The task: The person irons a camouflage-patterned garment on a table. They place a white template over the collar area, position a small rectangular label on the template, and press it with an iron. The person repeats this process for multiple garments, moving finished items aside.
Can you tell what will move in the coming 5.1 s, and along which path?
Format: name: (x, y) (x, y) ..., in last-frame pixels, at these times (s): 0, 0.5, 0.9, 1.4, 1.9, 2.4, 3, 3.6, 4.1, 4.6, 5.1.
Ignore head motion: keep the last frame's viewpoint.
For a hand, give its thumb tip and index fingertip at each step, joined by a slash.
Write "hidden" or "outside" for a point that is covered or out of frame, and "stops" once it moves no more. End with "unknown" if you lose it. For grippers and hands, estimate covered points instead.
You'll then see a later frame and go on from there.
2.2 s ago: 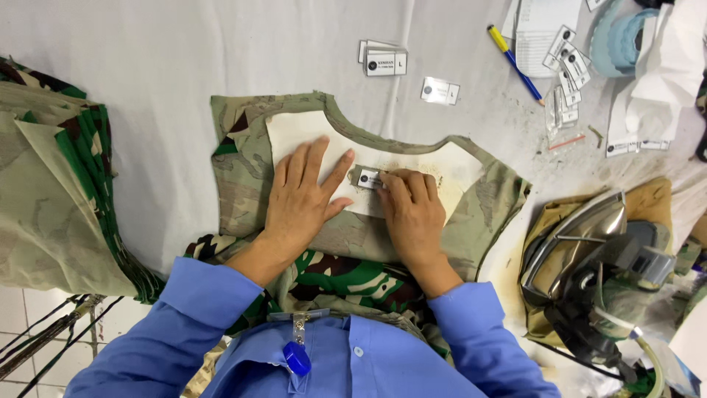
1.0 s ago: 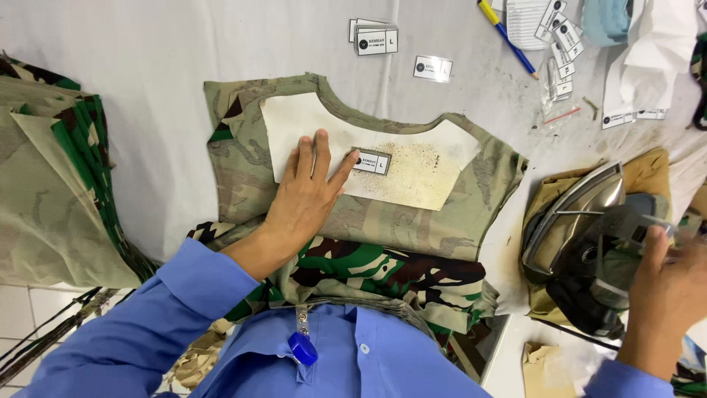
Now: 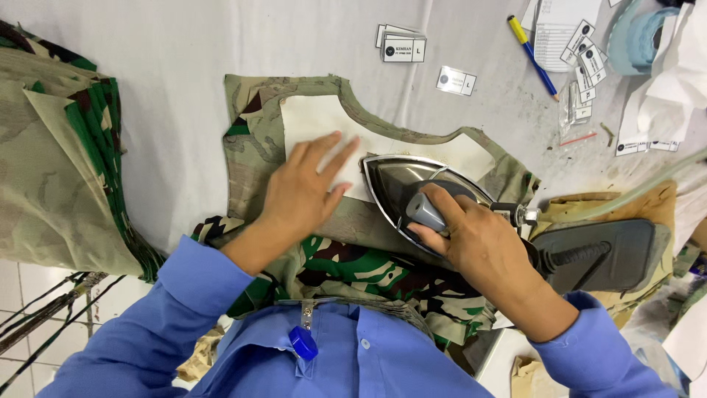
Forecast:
steam iron: (442, 205) (591, 266) (600, 266) stops
white collar template: (370, 149) (384, 163) (327, 4) (327, 4) (327, 4) (327, 4) (327, 4) (327, 4) (327, 4) (327, 4) outside
camouflage shirt panel: hidden hidden (325, 270) (355, 284) (398, 271) (390, 196) (334, 238) (376, 191) (383, 192) (368, 177) (365, 184)
left hand: (346, 180)/(353, 136) (287, 118)/(287, 115) (243, 170)/(214, 134) (233, 280)/(224, 277) (313, 244)/(309, 240) (288, 150)/(289, 152) (284, 109)/(287, 119) (302, 112)/(296, 101) (247, 97)/(272, 57) (291, 114)/(266, 66) outside
right hand: (415, 231)/(428, 193) (646, 252)/(654, 258) (407, 285)/(415, 271) (492, 250)/(497, 250) (520, 233)/(523, 222) (507, 142)/(513, 145) (455, 341)/(453, 342) (516, 163)/(527, 162) (500, 157)/(531, 133) (423, 178)/(447, 134) (462, 193)/(466, 172)

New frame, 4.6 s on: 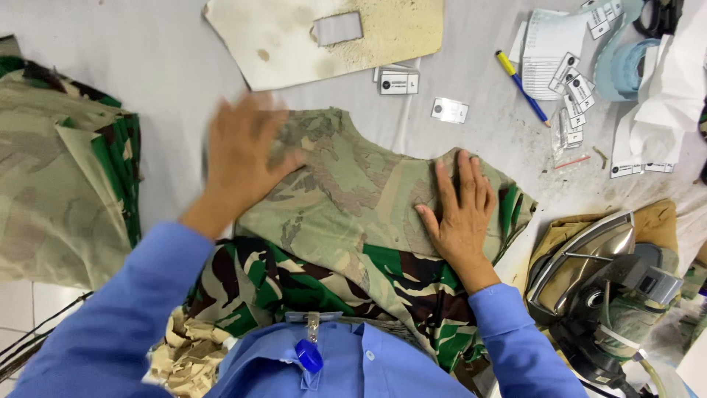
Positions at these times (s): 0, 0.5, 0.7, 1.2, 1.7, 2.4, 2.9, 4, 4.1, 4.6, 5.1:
white collar template: (331, 35) (341, 14) (335, 21) (313, 43) (370, 211) (375, 183) (374, 187) (381, 185) stops
small white size label: (450, 111) (450, 111) (450, 111) (450, 111) (450, 111) (450, 111) (461, 123) (449, 195) (435, 195) (379, 193) (380, 188)
camouflage shirt panel: (365, 205) (362, 212) (362, 212) (362, 213) (373, 237) stops
left hand: (293, 147)/(271, 106) outside (237, 3)/outside (214, 98)/(225, 81) (289, 206)/(290, 171) (359, 213)/(365, 166) (363, 211)/(364, 164) (370, 211)/(369, 166) (369, 211)/(367, 166) (358, 212)/(360, 171) (353, 209)/(362, 179)
right hand: (418, 205)/(438, 164) (455, 219)/(457, 200) (383, 235)/(379, 218) (338, 173)/(337, 155) (472, 213)/(461, 212) (460, 175)/(483, 173) (458, 129)/(472, 125) (450, 195)/(452, 199) (435, 201)/(439, 200) (392, 213)/(389, 192) (392, 212)/(387, 189)

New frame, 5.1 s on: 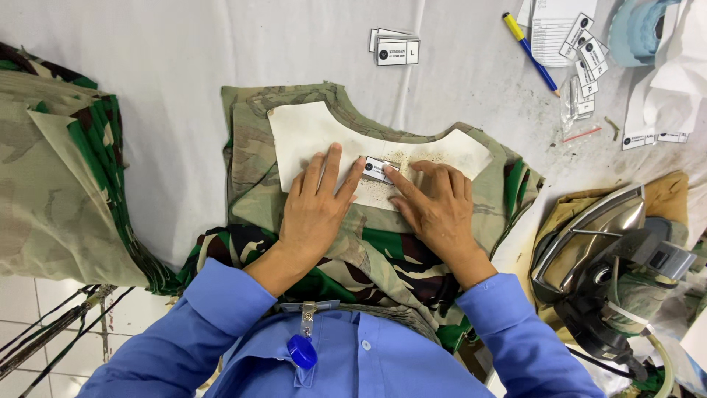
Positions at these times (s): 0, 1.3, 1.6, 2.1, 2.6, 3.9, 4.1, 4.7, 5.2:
steam iron: (608, 265) (608, 265) (608, 265) (602, 268) (448, 206) (607, 264) stops
white collar template: (379, 160) (379, 165) (379, 162) (376, 165) (359, 156) outside stops
small white size label: (380, 169) (378, 173) (380, 171) (376, 173) (364, 171) (380, 180) (380, 180) hidden hidden
camouflage shirt panel: hidden hidden hidden hidden hidden (364, 266) (356, 255) (382, 225) (388, 199)
left hand: (352, 191)/(361, 159) (353, 189)/(361, 164) (351, 187)/(360, 164) (334, 188)/(359, 165) (334, 189)/(358, 166) (319, 188)/(308, 182) (308, 167)/(299, 165) (306, 179)/(296, 146) (337, 170)/(344, 139)
right hand: (393, 194)/(388, 169) (399, 196)/(388, 177) (424, 203)/(422, 181) (639, 259)/(652, 255) (424, 234)/(431, 191) (459, 246)/(453, 234) (426, 289)/(432, 267) (499, 194)/(515, 162) (487, 180)/(478, 153)

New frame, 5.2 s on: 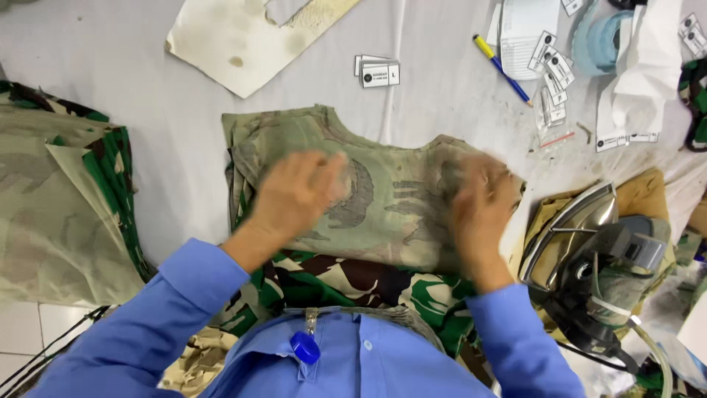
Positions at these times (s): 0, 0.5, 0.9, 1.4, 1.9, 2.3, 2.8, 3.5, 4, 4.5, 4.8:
white collar template: (260, 33) (260, 33) (260, 33) (266, 17) (342, 134) (368, 182) (369, 176) stops
small white size label: (380, 75) (380, 75) (380, 75) (380, 75) (380, 75) (380, 75) (380, 75) (375, 76) (425, 86) stops
camouflage shirt panel: (376, 205) (381, 204) (376, 213) (366, 229) stops
left hand: (330, 182)/(334, 154) (369, 227)/(391, 172) (356, 217)/(369, 153) (196, 24)/(179, 18) (245, 136)/(235, 118) (294, 153)/(288, 139) (351, 201)/(353, 160) (354, 203)/(353, 155) (356, 201)/(356, 156) stops
right hand: (468, 184)/(458, 160) (440, 191)/(434, 177) (427, 181)/(436, 150) (414, 178)/(421, 149) (455, 136)/(433, 124) (451, 186)/(462, 202) (452, 181)/(469, 189) (383, 75)/(383, 64) (443, 79)/(443, 62) (441, 88)/(449, 76) (442, 84)/(446, 82)

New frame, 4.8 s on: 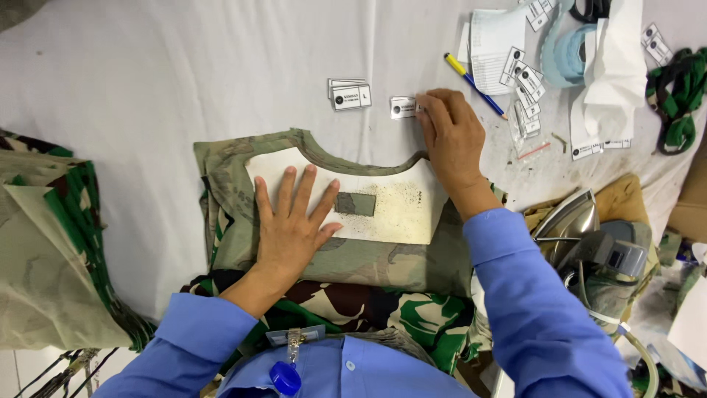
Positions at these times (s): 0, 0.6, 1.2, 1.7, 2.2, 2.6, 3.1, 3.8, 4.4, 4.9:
steam iron: (585, 252) (585, 252) (585, 252) (585, 252) (585, 252) (585, 252) (585, 252) (569, 274) (420, 238) (505, 273)
small white size label: (405, 107) (386, 136) (387, 130) (387, 130) (390, 125) (354, 203) (355, 205) (352, 206) (341, 208) (352, 207)
left hand: (342, 222)/(337, 184) (338, 225)/(335, 186) (339, 223)/(334, 183) (338, 224)/(335, 185) (338, 224)/(333, 186) (333, 228)/(335, 191) (331, 230)/(340, 201) (308, 224)/(338, 200) (326, 230)/(334, 200) (264, 182)/(253, 164)
right hand: (418, 106)/(422, 103) (400, 142)/(402, 141) (392, 138)/(398, 134) (391, 136)/(397, 133) (398, 130)/(401, 133) (358, 218)/(361, 215) (378, 225)/(366, 210) (599, 269)/(607, 272) (401, 264)/(425, 241) (529, 258)/(533, 251)

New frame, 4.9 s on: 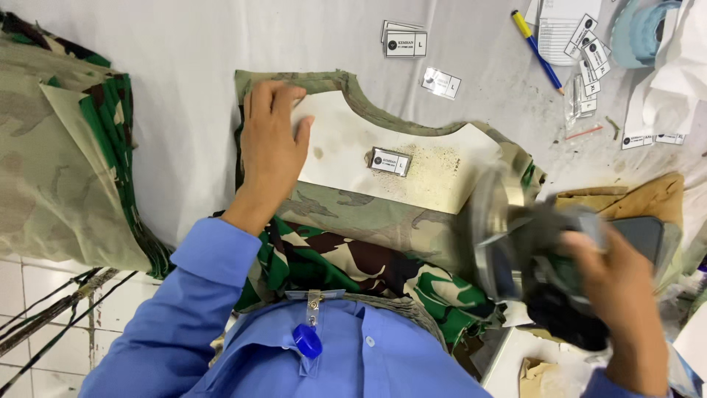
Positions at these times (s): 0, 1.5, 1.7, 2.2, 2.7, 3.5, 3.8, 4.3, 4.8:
steam iron: (536, 252) (610, 260) stops
white collar template: (389, 156) (400, 19) (400, 19) (400, 19) (400, 19) (402, 17) (387, 51) (381, 164) (376, 160)
camouflage shirt panel: hidden (373, 248) (374, 208) (392, 196) (373, 181) (375, 217) stops
left hand: (307, 121)/(300, 98) (304, 234)/(314, 230) (294, 129)/(301, 133) (323, 129)/(320, 126) (274, 139)/(295, 119) (318, 4)/outside (275, 31)/(266, 21) (298, 125)/(297, 108) (355, 181)/(357, 140)
right hand: (567, 239)/(569, 233) (458, 255)/(460, 248) (477, 214)/(477, 191) (493, 179)/(493, 159) (474, 174)/(469, 155) (423, 178)/(436, 135) (465, 175)/(476, 140) (440, 182)/(448, 192) (473, 89)/(489, 81)

